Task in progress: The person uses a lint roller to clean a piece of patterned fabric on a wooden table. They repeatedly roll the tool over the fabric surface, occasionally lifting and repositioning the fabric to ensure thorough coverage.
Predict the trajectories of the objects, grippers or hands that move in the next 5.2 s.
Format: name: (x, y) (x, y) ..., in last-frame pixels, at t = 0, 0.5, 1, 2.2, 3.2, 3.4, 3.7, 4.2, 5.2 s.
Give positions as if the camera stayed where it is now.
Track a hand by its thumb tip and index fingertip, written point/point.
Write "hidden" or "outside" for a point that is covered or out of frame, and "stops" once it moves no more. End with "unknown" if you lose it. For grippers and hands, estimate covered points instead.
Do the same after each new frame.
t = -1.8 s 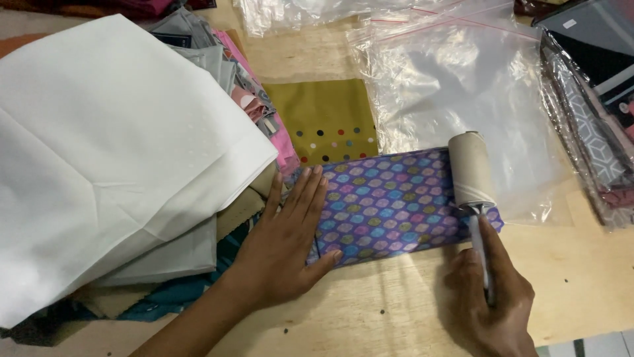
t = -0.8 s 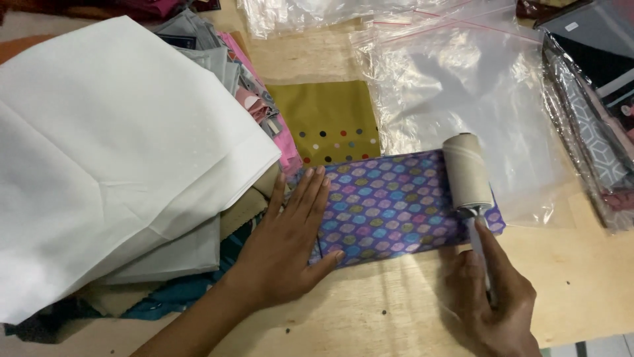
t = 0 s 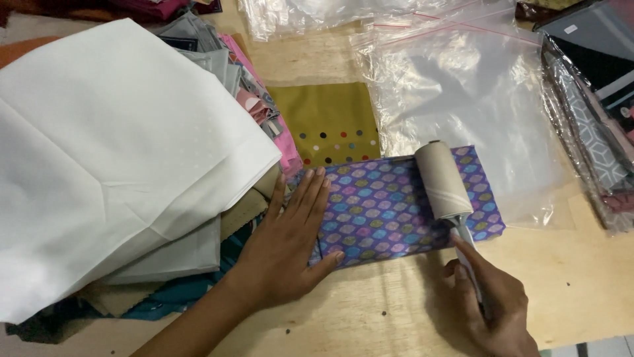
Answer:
lint roller with grey handle: (449, 199) (486, 196) (434, 210) (487, 194) (473, 199) (439, 206) (481, 194) (437, 204) (450, 206)
right hand: (465, 272)/(456, 237) (488, 260)/(487, 226) (461, 280)/(444, 251) (489, 265)/(477, 241) (481, 277)/(466, 252) (466, 279)/(446, 257) (486, 262)/(472, 237) (462, 279)/(441, 259) (469, 289)/(450, 268)

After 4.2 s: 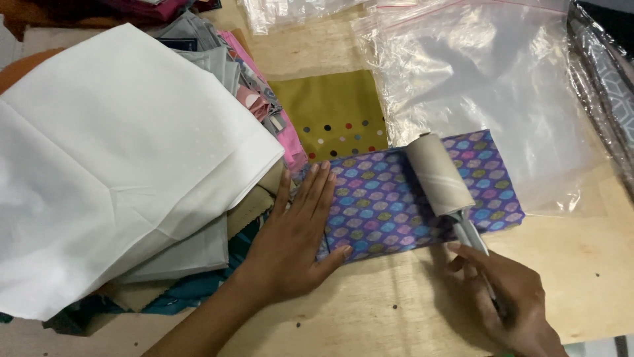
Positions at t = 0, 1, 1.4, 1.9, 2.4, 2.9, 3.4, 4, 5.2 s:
lint roller with grey handle: (448, 194) (462, 196) (487, 181) (430, 208) (488, 190) (442, 244) (533, 234) (409, 232) (385, 210)
left hand: (354, 246)/(335, 176) (355, 247)/(336, 176) (355, 247)/(336, 177) (357, 246)/(338, 175) (357, 252)/(360, 197) (371, 278)/(384, 260) (401, 323)/(406, 297) (423, 302)/(403, 285) (385, 265)/(361, 267)
right hand: (477, 272)/(453, 252) (484, 283)/(464, 261) (472, 253)/(465, 238) (461, 285)/(442, 263) (477, 276)/(465, 239) (464, 320)/(472, 281) (535, 333)/(568, 282) (496, 194)/(477, 154) (467, 178)/(455, 137)

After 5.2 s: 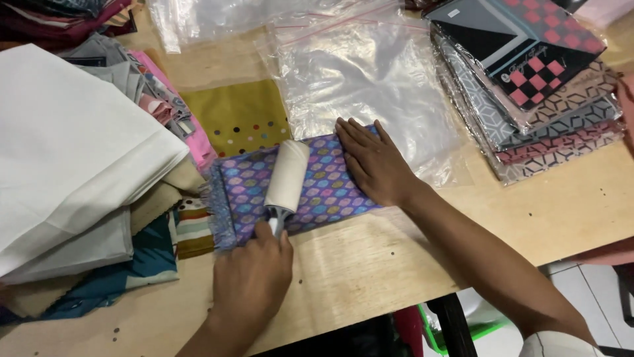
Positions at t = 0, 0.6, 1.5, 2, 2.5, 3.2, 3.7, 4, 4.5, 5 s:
lint roller with grey handle: (283, 192) (247, 202) (250, 197) (217, 201) (218, 210) (225, 213) (235, 215) (233, 210) (201, 207) (230, 194)
left hand: (285, 240)/(266, 246) (255, 258)/(234, 266) (257, 250)/(240, 260) (230, 252)/(211, 268) (227, 260)/(209, 280) (238, 268)/(219, 282) (242, 268)/(223, 279) (241, 267)/(222, 278) (219, 258)/(196, 261) (232, 237)/(213, 261)

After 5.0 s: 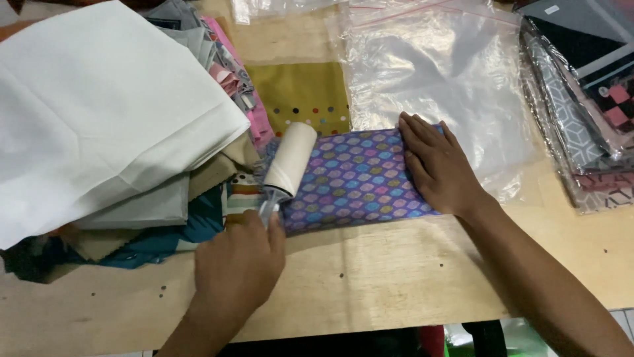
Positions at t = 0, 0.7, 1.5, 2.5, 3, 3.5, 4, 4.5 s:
lint roller with grey handle: (283, 176) (291, 187) (368, 189) (394, 133) (428, 118) (384, 191) (413, 208) (494, 188)
left hand: (280, 220)/(257, 239) (283, 235)/(266, 252) (393, 256)/(385, 242) (328, 193)/(333, 142) (318, 183)/(330, 152) (330, 209)/(323, 143) (331, 220)/(322, 142) (331, 219)/(324, 141)
right hand: (408, 154)/(398, 118) (408, 154)/(400, 120) (414, 257)/(390, 233) (406, 160)/(396, 166) (434, 151)/(430, 147) (392, 233)/(405, 200) (420, 247)/(433, 222) (481, 221)/(494, 213)

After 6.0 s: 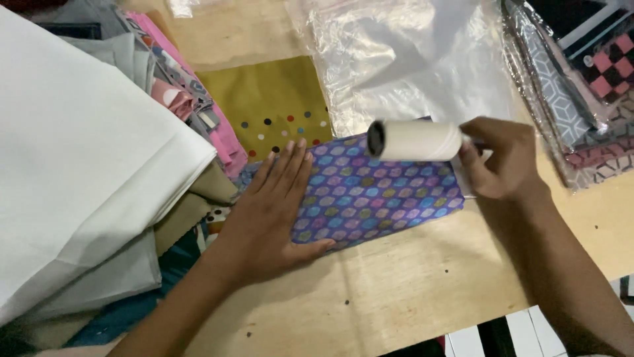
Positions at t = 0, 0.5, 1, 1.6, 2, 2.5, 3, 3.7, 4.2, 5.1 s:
lint roller with grey handle: (428, 142) (438, 156) (419, 160) (442, 113) (428, 123) (428, 192) (435, 187) (377, 217) (377, 229) (430, 122)
left hand: (336, 243)/(311, 155) (335, 243)/(310, 156) (336, 246)/(310, 160) (336, 246)/(308, 158) (335, 247)/(308, 159) (333, 241)/(309, 158) (333, 238)/(309, 157) (293, 193)/(301, 160) (292, 193)/(300, 157) (325, 253)/(298, 160)
right hand: (460, 146)/(451, 135) (474, 129)/(484, 159) (462, 132)/(466, 158) (487, 106)/(485, 150) (475, 114)/(472, 154) (457, 163)/(461, 172) (458, 156)/(466, 170) (414, 188)/(418, 199) (408, 199)/(409, 200) (483, 124)/(466, 131)

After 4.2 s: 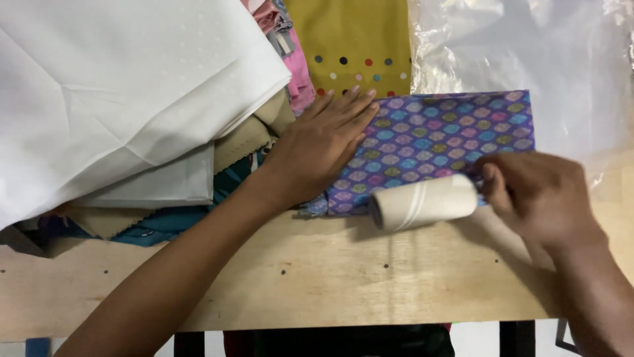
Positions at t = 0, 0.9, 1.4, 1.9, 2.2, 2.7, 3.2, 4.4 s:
lint roller with grey handle: (438, 198) (532, 94) (549, 91) (567, 88) (504, 125) (500, 128) (552, 81) (549, 74)
left hand: (367, 136)/(380, 102) (388, 207)/(383, 102) (388, 205)/(386, 103) (393, 203)/(392, 101) (391, 201)/(393, 102) (391, 202)/(392, 103) (403, 213)/(423, 143) (398, 212)/(399, 122)
right hand: (487, 172)/(481, 176) (605, 106)/(572, 113) (630, 98)/(597, 104) (622, 107)/(613, 107) (563, 136)/(557, 121) (575, 124)/(559, 116) (592, 106)/(573, 117) (566, 107)/(597, 104)

